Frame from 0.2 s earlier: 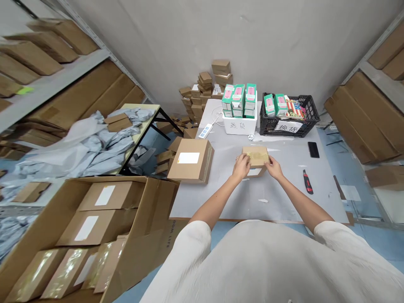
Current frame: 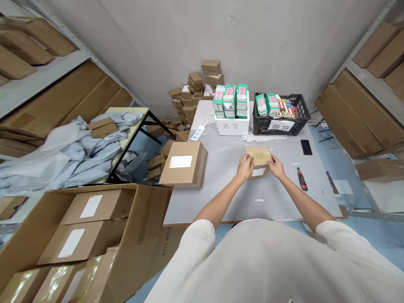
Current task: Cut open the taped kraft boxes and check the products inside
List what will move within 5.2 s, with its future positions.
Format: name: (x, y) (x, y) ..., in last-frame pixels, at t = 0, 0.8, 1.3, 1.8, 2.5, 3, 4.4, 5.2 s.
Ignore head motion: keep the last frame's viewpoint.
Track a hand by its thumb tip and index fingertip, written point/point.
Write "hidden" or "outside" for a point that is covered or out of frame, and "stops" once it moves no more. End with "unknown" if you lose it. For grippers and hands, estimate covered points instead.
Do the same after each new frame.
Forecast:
small taped kraft box: (258, 160) (253, 158) (251, 163) (257, 165) (256, 166) (253, 166) (256, 166) (256, 165)
red and black utility knife: (302, 179) (302, 179) (302, 179) (302, 179) (299, 174) (300, 177) (257, 163) (253, 162)
left hand: (251, 163)/(254, 160) (257, 163)/(259, 156) (240, 163)/(238, 154) (242, 170)/(241, 160) (239, 171)/(240, 162) (238, 172)/(238, 162) (244, 170)/(247, 167) (245, 170)/(248, 167)
right hand: (268, 162)/(268, 155) (261, 163)/(262, 154) (262, 169)/(263, 164) (270, 171)/(269, 165) (293, 175)/(292, 173) (296, 182)/(300, 181) (259, 164)/(258, 164) (256, 162)/(256, 162)

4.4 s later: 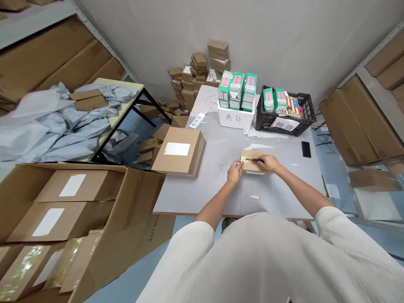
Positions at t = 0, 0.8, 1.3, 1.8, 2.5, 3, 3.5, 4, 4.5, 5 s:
red and black utility knife: (258, 160) (253, 159) (253, 158) (252, 158) (251, 159) (253, 159) (257, 159) (271, 162) (277, 162) (280, 162)
left hand: (242, 166)/(245, 163) (243, 166)/(247, 163) (243, 166)/(246, 164) (243, 166)/(246, 163) (243, 166)/(246, 163) (242, 166)/(245, 163) (242, 167)/(245, 164) (241, 166)/(243, 163) (255, 171)/(259, 161) (256, 172)/(259, 165)
right hand: (258, 162)/(258, 161) (256, 159)/(255, 159) (255, 159)/(255, 160) (257, 159)/(256, 160) (258, 160)/(256, 160) (259, 160)/(257, 160) (262, 160)/(261, 162) (274, 161)/(273, 163) (278, 162)/(278, 164) (281, 163)/(280, 164)

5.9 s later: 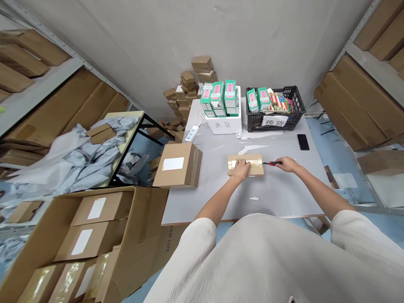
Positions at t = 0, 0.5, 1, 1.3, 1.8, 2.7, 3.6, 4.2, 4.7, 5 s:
red and black utility knife: (275, 163) (273, 163) (273, 172) (277, 170) (274, 166) (270, 167) (272, 165) (269, 164) (270, 164) (279, 158)
left hand: (247, 176)/(249, 166) (247, 176)/(250, 166) (246, 176)/(249, 166) (247, 175)/(249, 164) (252, 163)/(252, 156) (253, 163)/(253, 153) (253, 163)/(252, 156) stops
right hand: (276, 165)/(276, 166) (273, 167)/(273, 167) (268, 173)/(270, 175) (273, 171)/(277, 173) (274, 166)/(271, 167) (272, 169)/(269, 165) (274, 167)/(271, 163) (272, 166)/(268, 162) (273, 166)/(269, 162) (282, 160)/(278, 156)

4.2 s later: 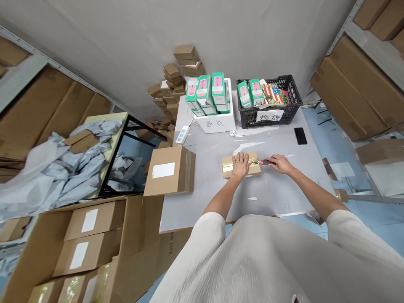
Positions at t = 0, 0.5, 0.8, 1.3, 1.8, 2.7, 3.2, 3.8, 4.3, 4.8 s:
red and black utility knife: (266, 162) (267, 162) (277, 155) (270, 153) (250, 155) (250, 154) (252, 155) (258, 162) (266, 163) (265, 161)
left hand: (249, 162)/(248, 154) (249, 162)/(248, 155) (249, 163)/(248, 155) (250, 166)/(247, 156) (238, 173)/(240, 165) (256, 173)/(245, 160) (242, 181)/(248, 163) (249, 177)/(250, 166) (245, 177)/(249, 165) (244, 179)/(249, 167)
right hand: (269, 164)/(265, 160) (271, 164)/(266, 159) (280, 158)/(275, 153) (270, 156)/(269, 151) (252, 157)/(252, 157) (251, 156)/(251, 156) (253, 158)/(254, 157) (256, 162)/(258, 164) (266, 163)/(268, 165) (268, 163)/(267, 163)

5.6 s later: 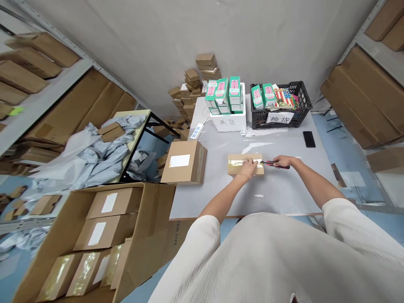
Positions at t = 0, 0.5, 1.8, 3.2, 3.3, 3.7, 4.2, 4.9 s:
left hand: (252, 175)/(257, 165) (252, 176)/(258, 165) (255, 172)/(257, 159) (255, 163)/(255, 155) stops
right hand: (272, 168)/(275, 167) (272, 169)/(276, 169) (275, 168)/(279, 170) (273, 171)/(269, 165) (273, 171)/(270, 165) (274, 171)/(270, 165) (279, 167)/(275, 161) (280, 173)/(276, 167)

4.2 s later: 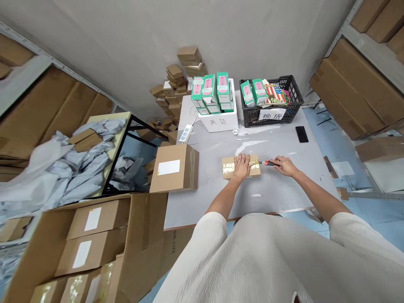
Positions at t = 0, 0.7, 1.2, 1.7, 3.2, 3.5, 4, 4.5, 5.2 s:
red and black utility knife: (271, 163) (273, 166) (283, 163) (283, 163) (249, 196) stops
left hand: (250, 164)/(249, 155) (251, 165)/(249, 155) (241, 173)/(243, 164) (240, 176)/(241, 168) (231, 174)/(234, 171) (232, 175)/(234, 169) (230, 176)/(235, 171) (233, 184)/(236, 180) (232, 178)/(238, 165)
right hand: (274, 165)/(269, 159) (276, 171)/(271, 165) (278, 170)/(280, 167) (275, 172)/(279, 168) (254, 149)/(255, 150) (258, 151)/(257, 149) (257, 159)/(255, 156) (252, 162)/(254, 154) (250, 165)/(254, 152)

